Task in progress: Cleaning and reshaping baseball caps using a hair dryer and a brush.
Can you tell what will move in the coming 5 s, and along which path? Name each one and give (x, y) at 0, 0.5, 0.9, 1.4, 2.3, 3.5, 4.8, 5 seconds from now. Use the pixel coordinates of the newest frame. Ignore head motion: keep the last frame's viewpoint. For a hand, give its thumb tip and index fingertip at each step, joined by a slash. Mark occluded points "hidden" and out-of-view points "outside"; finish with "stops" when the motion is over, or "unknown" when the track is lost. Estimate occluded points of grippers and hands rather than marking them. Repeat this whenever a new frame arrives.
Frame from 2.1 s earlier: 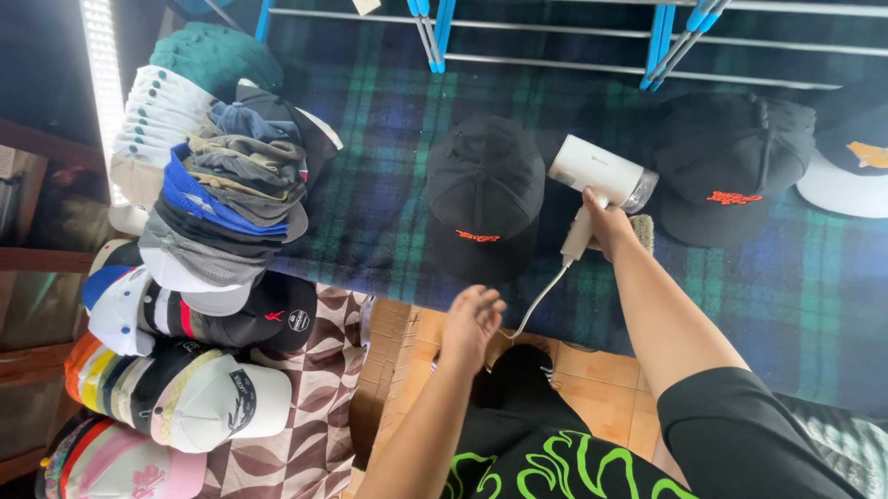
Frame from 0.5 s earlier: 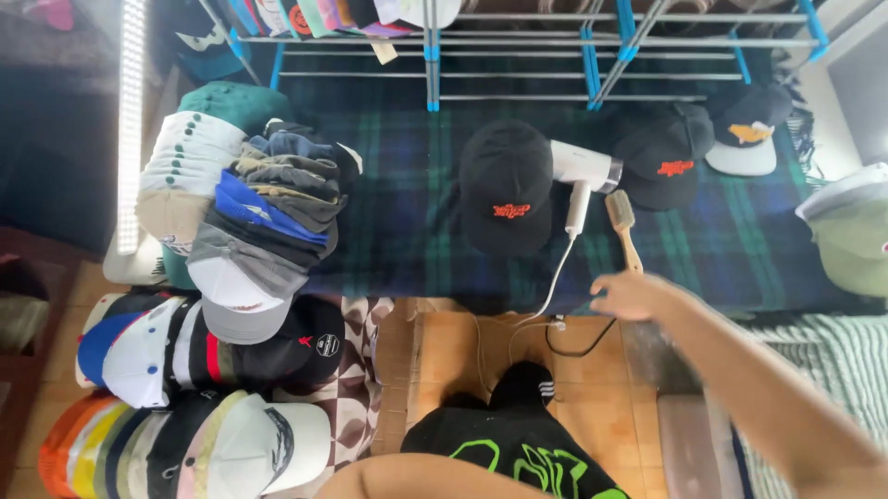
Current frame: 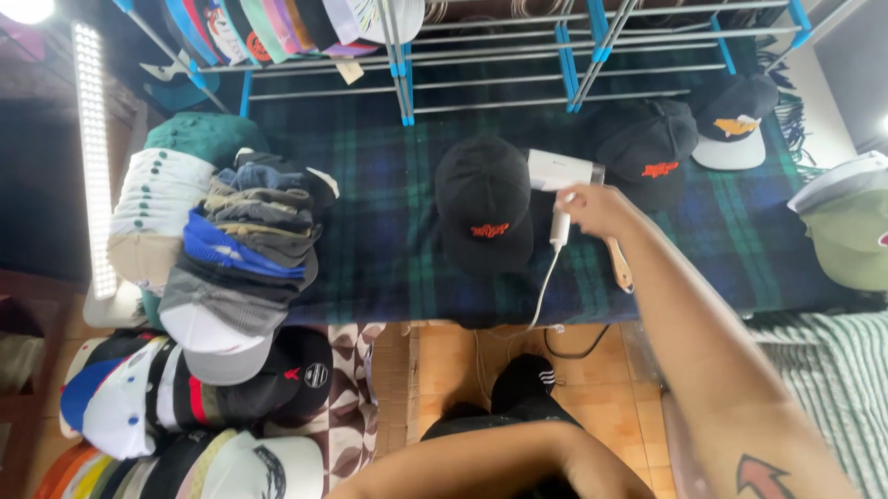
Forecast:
white hair dryer: (563, 176) (560, 188) (566, 188) (582, 188) (569, 227) (554, 241) (538, 252) (553, 237)
right hand: (561, 208)/(562, 200) (550, 224)/(570, 219) (569, 221)/(570, 215) (583, 226)/(585, 219) (547, 264)/(558, 257) (545, 286)/(566, 280) (528, 299)/(549, 297) (543, 286)/(556, 283)

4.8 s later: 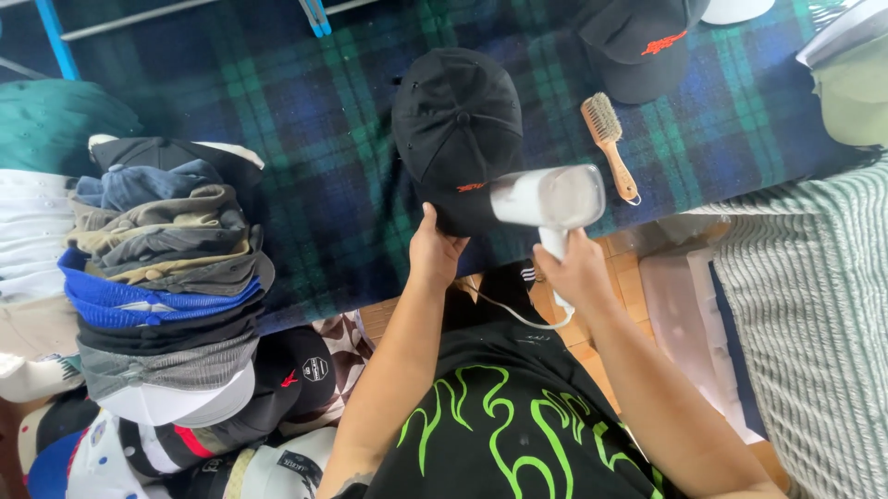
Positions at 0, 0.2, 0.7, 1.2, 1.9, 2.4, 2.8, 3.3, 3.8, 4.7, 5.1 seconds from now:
black cap with red logo: (459, 136) (456, 136) (452, 146) (452, 149) (449, 154) (454, 147) (466, 140) (524, 160) (651, 235) (705, 278) (649, 241)
white hair dryer: (548, 201) (564, 179) (588, 148) (583, 96) (539, 74) stops
left hand: (426, 203)/(446, 209) (426, 202)/(444, 207) (425, 202)/(442, 205) (428, 205)/(430, 205) (441, 210)/(423, 200) (441, 208)/(408, 188) (449, 205)/(412, 171) (399, 164)/(375, 112) (697, 308)/(685, 286) (758, 223)/(739, 235) (632, 149)/(643, 182)
right hand: (537, 250)/(560, 241) (553, 231)/(565, 222) (575, 198)/(579, 195) (569, 132)/(570, 139) (533, 126)/(544, 118) (529, 185)/(527, 170) (537, 193)/(538, 172) (582, 215)/(600, 210) (665, 233)/(674, 216) (737, 279)/(733, 254) (705, 247)/(691, 224)

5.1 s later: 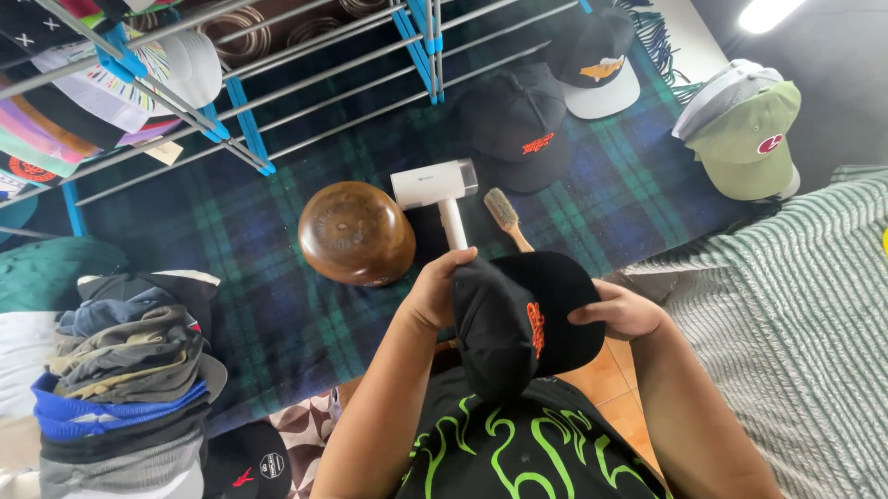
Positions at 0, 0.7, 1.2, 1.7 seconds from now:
black cap with red logo: (520, 319) (593, 206) (623, 136) (613, 110)
left hand: (470, 248)/(481, 274) (561, 212)/(574, 204) (585, 145)/(594, 137) (594, 127)/(571, 132)
right hand: (575, 319)/(557, 300) (623, 239)/(607, 218) (650, 168)/(641, 158) (641, 133)/(648, 119)

